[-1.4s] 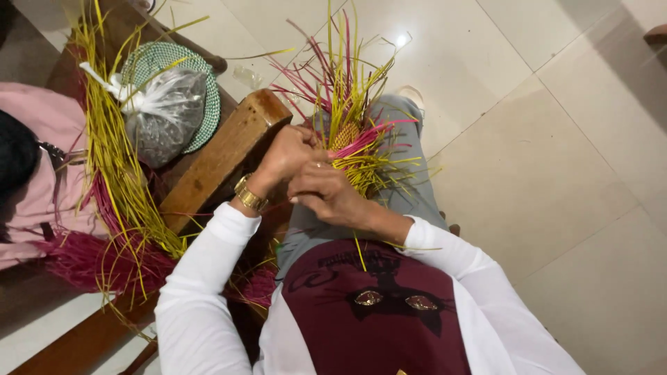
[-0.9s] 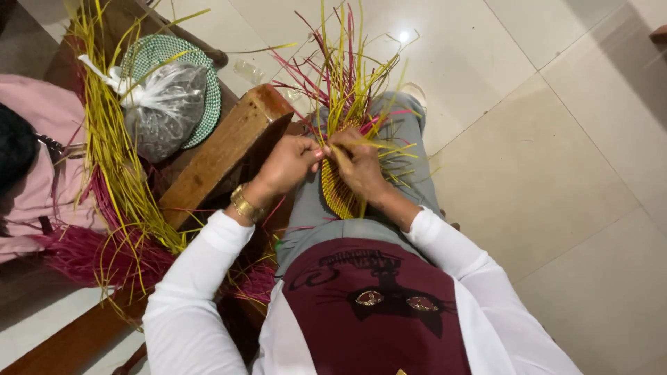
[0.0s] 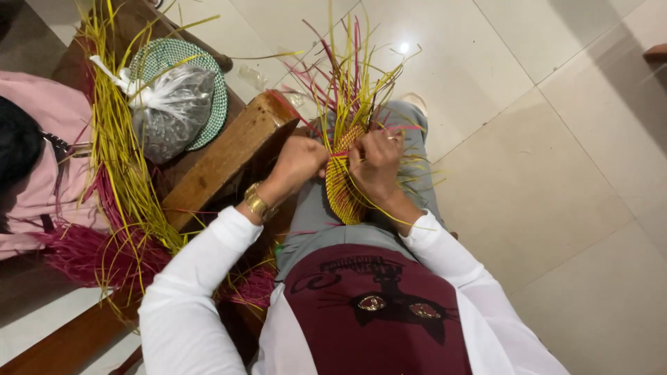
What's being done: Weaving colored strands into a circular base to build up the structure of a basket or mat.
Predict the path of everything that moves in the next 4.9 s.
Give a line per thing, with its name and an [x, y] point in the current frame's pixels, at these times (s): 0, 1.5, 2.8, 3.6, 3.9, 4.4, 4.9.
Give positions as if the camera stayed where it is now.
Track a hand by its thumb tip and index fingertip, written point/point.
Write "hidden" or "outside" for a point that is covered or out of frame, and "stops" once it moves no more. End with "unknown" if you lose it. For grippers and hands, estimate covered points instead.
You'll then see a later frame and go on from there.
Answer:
yellow and pink woven straw piece: [345, 167] [344, 169] [346, 168] [348, 161] [345, 155] [332, 175] [336, 168]
left hand: [322, 155]/[328, 161] [323, 158]/[328, 159] [324, 156]/[329, 157] [329, 156]/[333, 158] [330, 165]/[332, 165] [323, 184]/[317, 179] [322, 187]/[322, 174]
right hand: [351, 143]/[358, 150] [336, 159]/[332, 152] [335, 174]/[329, 164] [329, 219]/[331, 203] [341, 218]/[334, 202] [328, 187]/[324, 181] [328, 185]/[325, 181]

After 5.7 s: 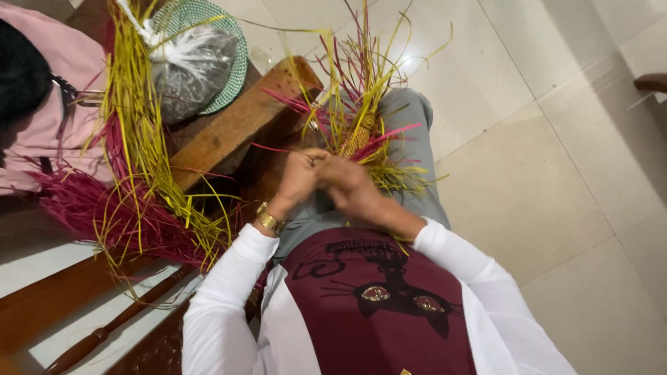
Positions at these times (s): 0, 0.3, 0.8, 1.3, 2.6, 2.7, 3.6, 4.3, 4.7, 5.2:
left hand: [331, 161]/[332, 159] [322, 165]/[326, 169] [322, 168]/[323, 169] [318, 158]/[321, 162] [327, 161]/[331, 159] [329, 162]/[332, 159] [324, 162]/[331, 163] [332, 170]/[335, 165] [330, 163]/[333, 170] [329, 162]/[331, 171]
right hand: [322, 179]/[313, 178] [329, 203]/[322, 182] [327, 163]/[327, 160] [318, 171]/[321, 160] [346, 162]/[348, 165] [339, 167]/[340, 168] [335, 174]/[333, 173] [336, 164]/[340, 159] [339, 172]/[339, 178] [342, 176]/[345, 166]

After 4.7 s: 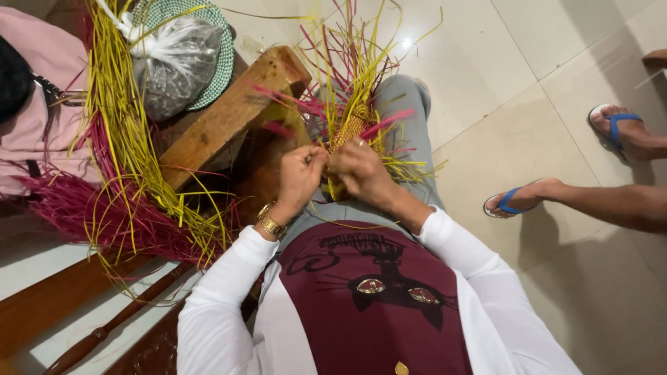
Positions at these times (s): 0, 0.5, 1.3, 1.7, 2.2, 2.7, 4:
yellow and pink woven straw piece: [345, 142] [343, 146] [349, 147] [353, 146] stops
left hand: [325, 153]/[328, 161] [324, 153]/[326, 162] [332, 151]/[335, 162] [332, 151]/[336, 156] [335, 152]/[343, 147] [334, 151]/[338, 150] [342, 150]/[342, 142]
right hand: [334, 164]/[333, 170] [337, 166]/[340, 156] [351, 170]/[355, 160] [349, 178]/[352, 170] [348, 142]/[352, 137] [344, 161]/[344, 161] [350, 152]/[347, 147]

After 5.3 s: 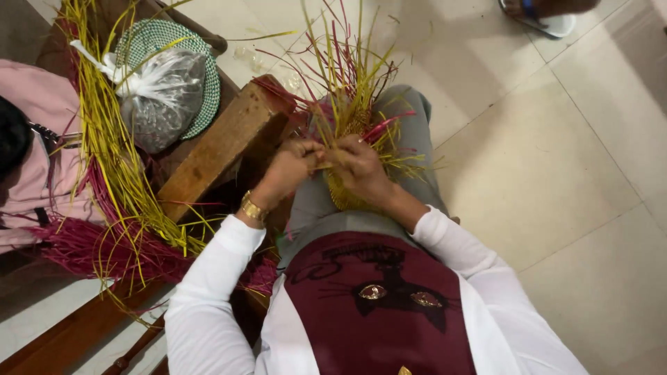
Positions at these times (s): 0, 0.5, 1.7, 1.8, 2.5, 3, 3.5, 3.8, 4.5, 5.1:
right hand: [328, 160]/[328, 156] [333, 168]/[331, 166] [350, 156]/[348, 157] [349, 156]/[347, 153] [328, 165]/[322, 160] [333, 152]/[335, 145] [332, 162]/[328, 161] [330, 150]/[332, 151] [332, 144]/[333, 141] [336, 140]/[334, 139]

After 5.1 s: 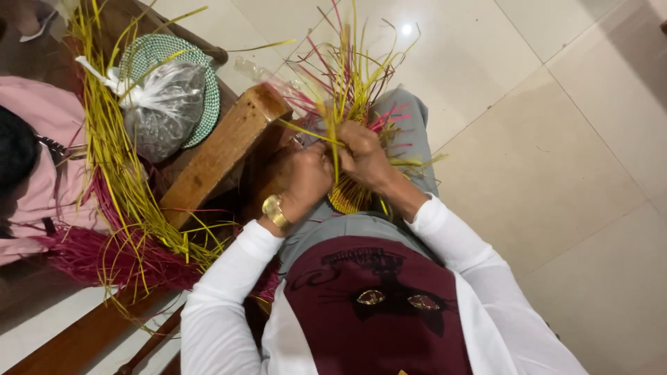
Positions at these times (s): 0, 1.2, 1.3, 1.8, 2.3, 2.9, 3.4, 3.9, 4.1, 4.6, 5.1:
yellow and pink woven straw piece: [350, 162] [332, 162] [330, 163] [334, 167] [336, 172] [334, 164] [335, 159] stops
left hand: [329, 159]/[329, 157] [312, 178]/[315, 185] [314, 177]/[316, 184] [322, 177]/[319, 174] [320, 177]/[321, 175] [319, 172]/[321, 181] [315, 173]/[319, 178] [317, 176]/[318, 179] [299, 179]/[302, 185] [268, 176]/[275, 181] [324, 172]/[316, 179]
right hand: [333, 143]/[330, 142] [340, 216]/[344, 214] [337, 214]/[343, 211] [329, 176]/[321, 179] [327, 181]/[326, 178] [336, 179]/[325, 170] [329, 184]/[321, 163] [328, 186]/[320, 173] [326, 190]/[316, 193] [328, 203]/[325, 209] [336, 233]/[328, 238]

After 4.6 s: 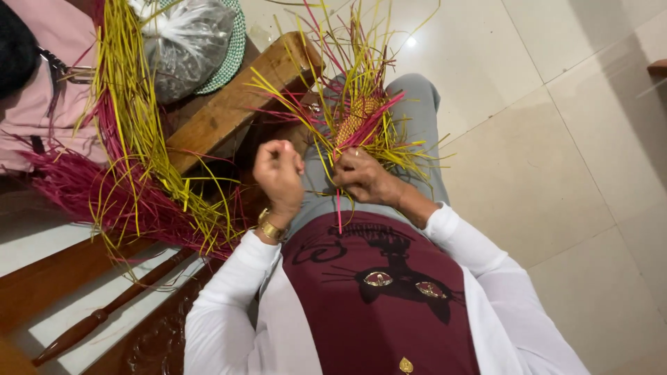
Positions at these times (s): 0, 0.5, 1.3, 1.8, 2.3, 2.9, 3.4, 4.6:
left hand: [284, 141]/[289, 148] [335, 151]/[326, 157] [324, 151]/[329, 153] [328, 151]/[333, 152] [329, 149]/[335, 153] [330, 152]/[335, 156] [336, 175]/[332, 159] [323, 145]/[325, 156]
right hand: [337, 182]/[333, 187] [347, 209]/[338, 213] [335, 154]/[332, 148] [335, 145]/[338, 144] [340, 149]/[336, 146] [339, 149]/[338, 151] [326, 183]/[324, 185] [336, 170]/[334, 166]

